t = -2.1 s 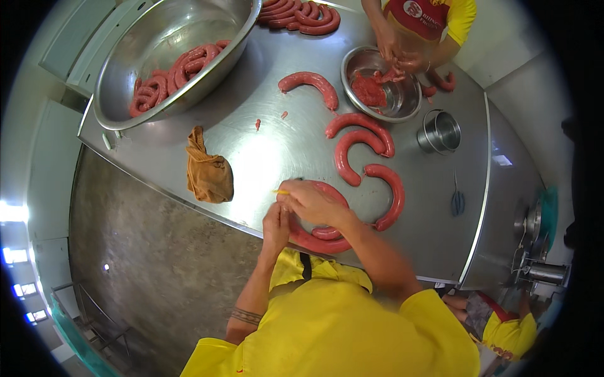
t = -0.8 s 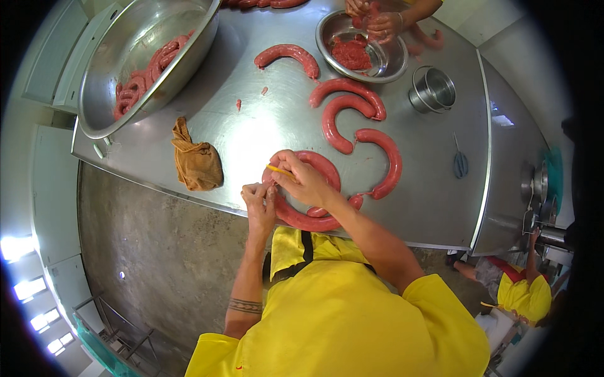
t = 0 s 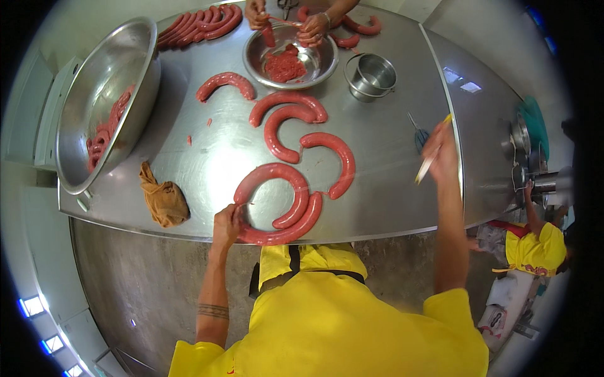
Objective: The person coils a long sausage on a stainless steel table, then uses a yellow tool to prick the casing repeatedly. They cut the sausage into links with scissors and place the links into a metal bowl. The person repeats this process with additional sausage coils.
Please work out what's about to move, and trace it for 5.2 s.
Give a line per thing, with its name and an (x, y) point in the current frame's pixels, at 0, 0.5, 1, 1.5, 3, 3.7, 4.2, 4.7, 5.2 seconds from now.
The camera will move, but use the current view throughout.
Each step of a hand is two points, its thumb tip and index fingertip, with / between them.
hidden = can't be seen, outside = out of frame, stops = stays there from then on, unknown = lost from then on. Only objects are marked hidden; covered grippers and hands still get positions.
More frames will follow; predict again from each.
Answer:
yellow needle tool with twine: (433, 150) (378, 225) (390, 209) (424, 145) (348, 197) (410, 195) (467, 218) (352, 195) (496, 201)
long curved sausage link: (288, 235) (330, 159) (330, 159) (330, 159) (326, 150) (332, 153) (331, 147) stops
curled sausage link: (288, 173) (295, 179) (295, 179) (269, 193) (294, 204) (295, 208) (294, 197) (311, 205) (296, 203)
curved red sausage: (344, 156) (342, 152) (290, 104) (276, 119) stops
left hand: (237, 211)/(237, 210) (357, 189)/(347, 178) (273, 127)/(261, 118) (308, 216)/(296, 209) (328, 204)/(330, 200) (345, 200)/(342, 207) (331, 196)/(335, 200) (343, 197)/(345, 196) (346, 193)/(343, 199)
right hand: (445, 124)/(437, 132) (377, 206)/(372, 214) (388, 188)/(383, 197) (427, 131)/(422, 132) (344, 199)/(343, 189) (416, 191)/(408, 190) (466, 208)/(462, 209) (356, 198)/(351, 190) (503, 196)/(497, 198)

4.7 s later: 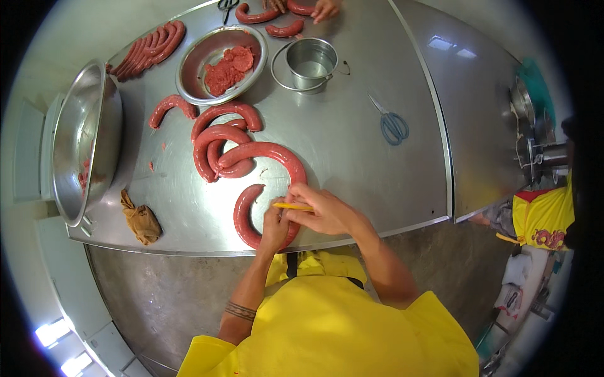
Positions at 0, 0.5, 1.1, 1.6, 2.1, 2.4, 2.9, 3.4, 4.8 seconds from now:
yellow needle tool with twine: (294, 206) (487, 197) (310, 195) (360, 221) (438, 165) (416, 231) (287, 214) (446, 191) (299, 187)
long curved sausage link: (277, 152) (285, 149) (278, 150) (280, 149) (286, 160) (284, 147) (282, 155) (285, 166) (275, 158)
curled sausage link: (243, 223) (237, 220) (243, 217) (244, 218) (243, 222) (242, 217) (243, 216) (233, 218) (229, 215)
left hand: (293, 205)/(297, 203) (302, 198)/(301, 203) (309, 210)/(308, 207) (294, 203)/(296, 205) (311, 212)/(309, 213) (299, 198)/(303, 201) (302, 211)/(300, 211) (300, 227)/(299, 225) (293, 208)/(292, 199)
right hand: (298, 209)/(294, 201) (497, 190)/(490, 194) (316, 203)/(315, 195) (352, 214)/(354, 201) (448, 140)/(439, 132) (423, 210)/(417, 220) (304, 217)/(298, 205) (461, 163)/(458, 168) (286, 184)/(290, 174)

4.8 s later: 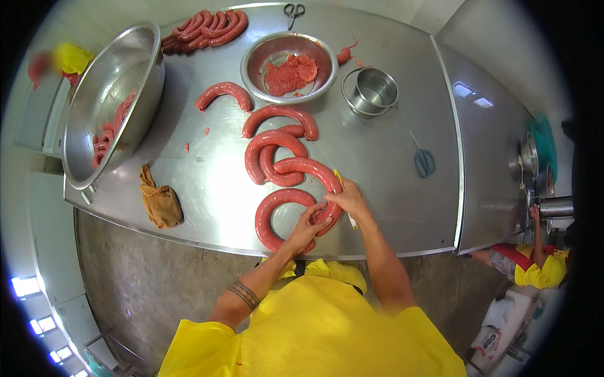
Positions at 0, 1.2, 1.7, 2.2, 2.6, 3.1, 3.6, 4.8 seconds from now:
yellow needle tool with twine: (345, 200) (378, 176) stops
blue-handled scissors: (422, 158) (422, 158) (416, 163) (418, 186) (365, 262) (334, 241) (362, 196) (323, 195)
long curved sausage link: (318, 170) (324, 177) (324, 177) (324, 177) (324, 177) (324, 177) (324, 175) (172, 174)
curled sausage link: (264, 215) (265, 217) (256, 224) stops
curved red sausage: (261, 141) (261, 141) (261, 141) (261, 141) (261, 141) (261, 141) (261, 141) (223, 185)
left hand: (331, 219)/(329, 211) (268, 219)/(270, 198) (316, 242)/(312, 236) (307, 242)/(303, 240) (304, 244)/(301, 243) (301, 245)/(296, 244) (345, 188)/(327, 178) (225, 187)/(229, 180)
right hand: (328, 196)/(330, 187) (383, 173)/(387, 167) (410, 174)/(424, 169) (416, 191)/(426, 184) (359, 255)/(355, 267) (328, 248)/(334, 254) (352, 193)/(355, 203) (316, 208)/(323, 209)

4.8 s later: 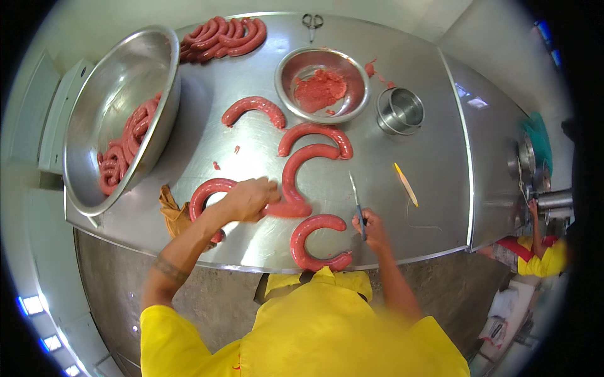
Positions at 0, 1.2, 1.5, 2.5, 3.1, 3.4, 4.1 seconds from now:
blue-handled scissors: (359, 209) (279, 250) (296, 237) (376, 176) stops
curved red sausage: (264, 207) (218, 228) (219, 228) (225, 232) (234, 240) stops
curved red sausage: (294, 162) (294, 162) (294, 162) (294, 162) (294, 162) (294, 162) (261, 186)
left hand: (265, 209)/(270, 202) (257, 254)/(257, 237) (260, 259)/(261, 244) (254, 245)/(253, 238) (312, 125)/(311, 105) (218, 195)/(204, 184) (257, 161)/(253, 159)
right hand: (351, 222)/(357, 222) (292, 245)/(297, 261) (317, 246)/(309, 250) (337, 197)/(342, 196) (335, 207)/(340, 206) (312, 181)/(312, 182) (249, 206)/(256, 195)

